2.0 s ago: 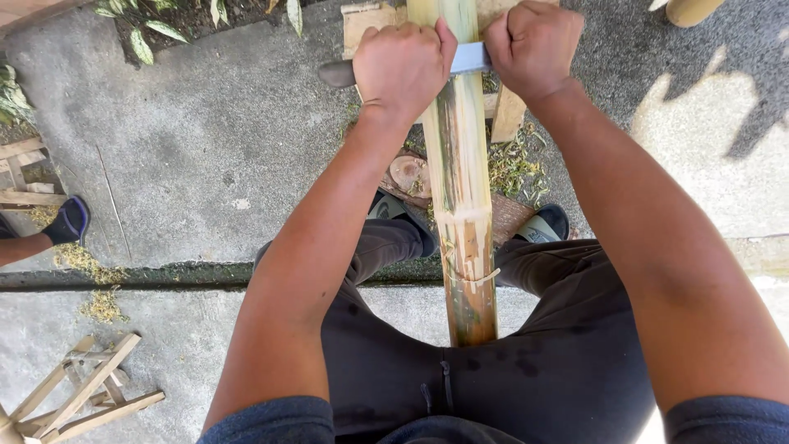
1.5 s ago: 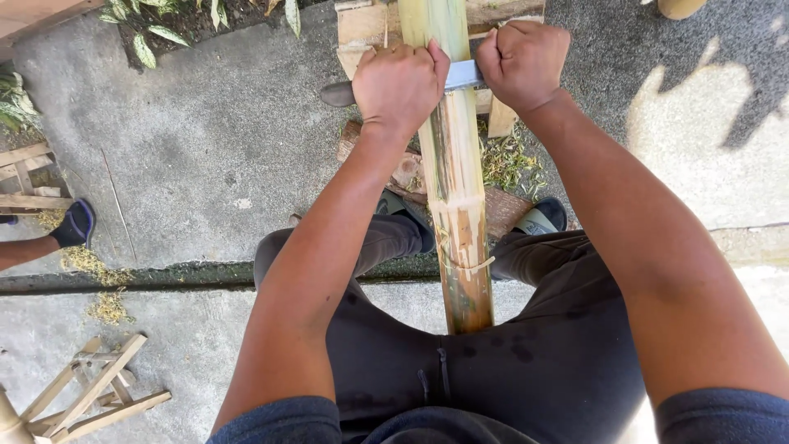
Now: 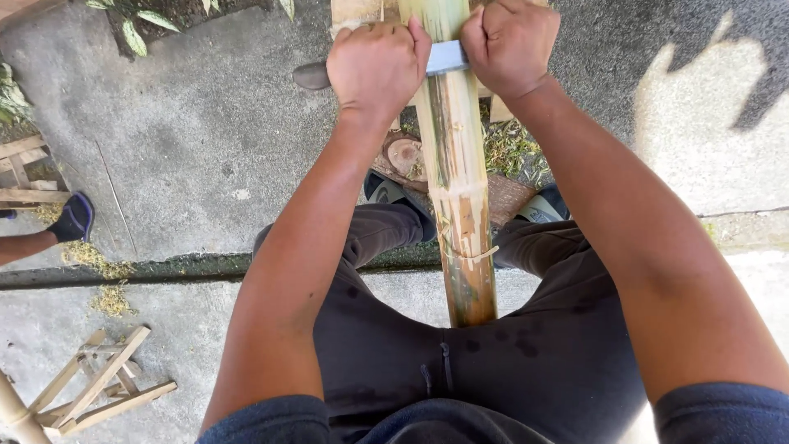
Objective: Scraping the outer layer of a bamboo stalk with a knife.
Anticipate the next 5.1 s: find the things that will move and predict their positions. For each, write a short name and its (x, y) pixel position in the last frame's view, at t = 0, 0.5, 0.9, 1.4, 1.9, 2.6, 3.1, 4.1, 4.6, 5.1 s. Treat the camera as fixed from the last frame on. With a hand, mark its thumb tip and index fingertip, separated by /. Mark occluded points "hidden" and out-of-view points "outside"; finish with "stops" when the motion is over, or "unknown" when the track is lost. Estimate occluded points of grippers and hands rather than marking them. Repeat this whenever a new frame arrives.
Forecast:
knife with dark wooden handle: (441, 57) (442, 69) (446, 77) (449, 125) (453, 131) (453, 174) (460, 172) (461, 20) (468, 35) (469, 23)
left hand: (414, 24)/(397, 60) (415, 29)/(399, 64) (417, 42)/(401, 77) (423, 92)/(405, 123) (427, 100)/(411, 128) (430, 145)/(414, 171) (438, 144)/(420, 170) outside/(422, 20) outside/(424, 23) unknown
right hand: (477, 17)/(487, 41) (477, 21)/(488, 45) (476, 29)/(492, 56) (479, 76)/(492, 101) (483, 87)/(496, 112) (480, 133)/(495, 155) (487, 132)/(501, 155) outside/(510, 14) stops

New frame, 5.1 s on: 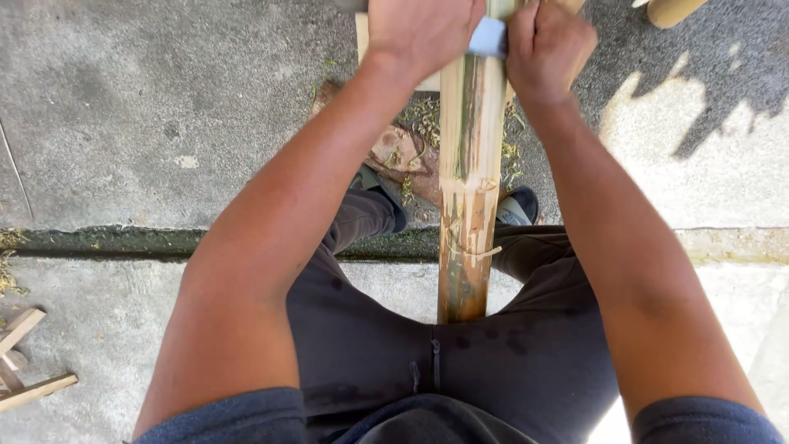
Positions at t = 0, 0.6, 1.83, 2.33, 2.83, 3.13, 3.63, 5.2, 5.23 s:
knife with dark wooden handle: (485, 37) (487, 49) (492, 37) outside (487, 19) (482, 73) (480, 114) outside outside
right hand: (527, 2)/(529, 42) (527, 24)/(530, 58) outside/(543, 37) outside/(552, 1) outside/(545, 4) (528, 28)/(538, 63) (525, 72)/(534, 104) unknown

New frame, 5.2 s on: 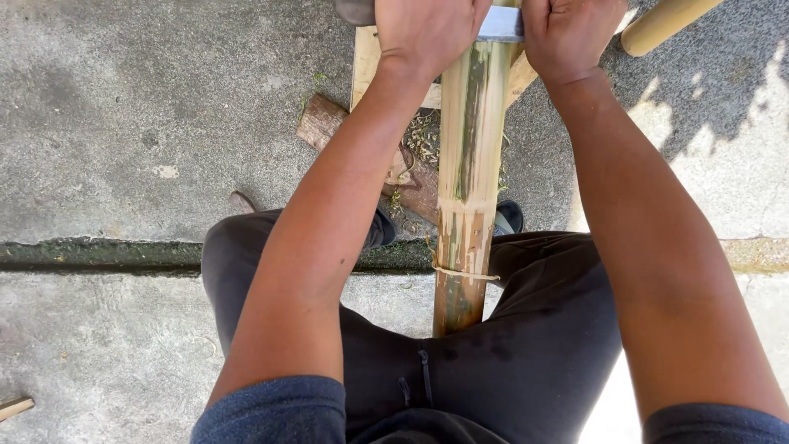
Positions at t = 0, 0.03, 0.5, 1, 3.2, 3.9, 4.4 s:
knife with dark wooden handle: (495, 26) (496, 24) (492, 54) (480, 121) hidden (479, 130) hidden

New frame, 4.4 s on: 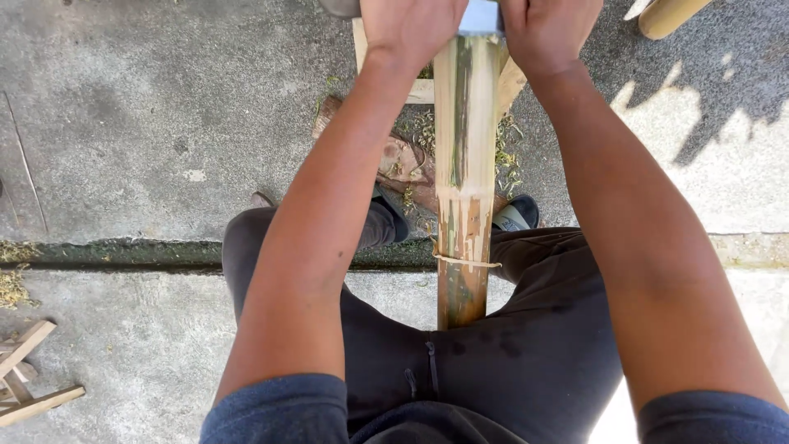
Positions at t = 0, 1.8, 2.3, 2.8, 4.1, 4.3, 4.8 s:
knife with dark wooden handle: hidden hidden hidden (486, 36) (479, 140) (477, 181) (480, 141)

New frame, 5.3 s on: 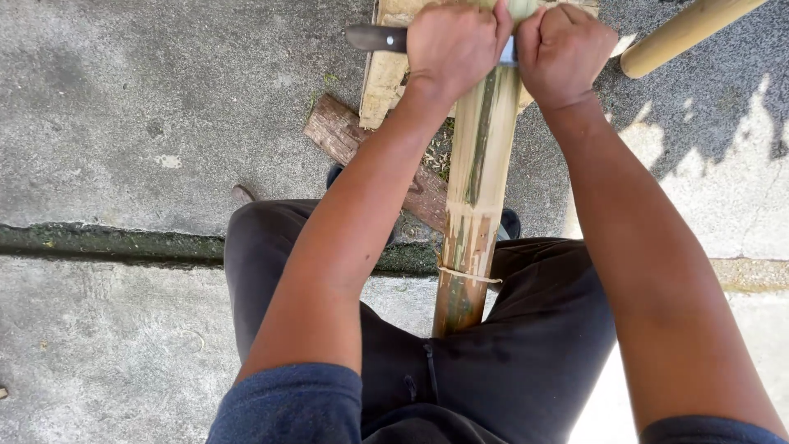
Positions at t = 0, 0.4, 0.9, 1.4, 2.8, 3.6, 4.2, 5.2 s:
knife with dark wooden handle: (508, 52) (492, 161) (501, 75) (486, 160) (509, 33) (503, 115) (496, 174) (505, 44)
left hand: (503, 3)/(475, 44) (488, 118)/(462, 153) (497, 31)/(470, 68) (478, 125)/(456, 154) outside/(478, 31) (490, 75)/(470, 112) (483, 143)/(463, 176) unknown
right hand: (542, 14)/(544, 38) (517, 120)/(524, 146) (534, 40)/(537, 64) (512, 128)/(519, 154) (541, 1)/(545, 26) (534, 77)/(539, 107) (516, 144)/(526, 172) (531, 13)/(539, 36)

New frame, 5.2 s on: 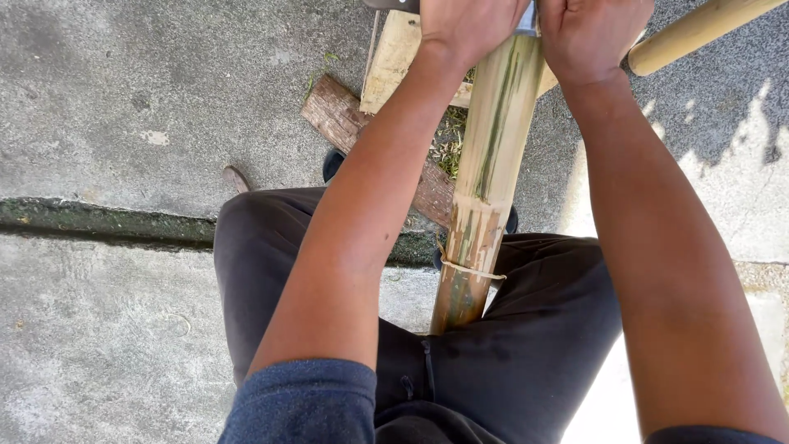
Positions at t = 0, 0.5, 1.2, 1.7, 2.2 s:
knife with dark wooden handle: (526, 19) (524, 30) (512, 90) (491, 189) (526, 54)
right hand: outside/(564, 12) outside/(560, 21) (549, 54)/(553, 85) (517, 156)/(525, 180) (563, 20)/(566, 48)

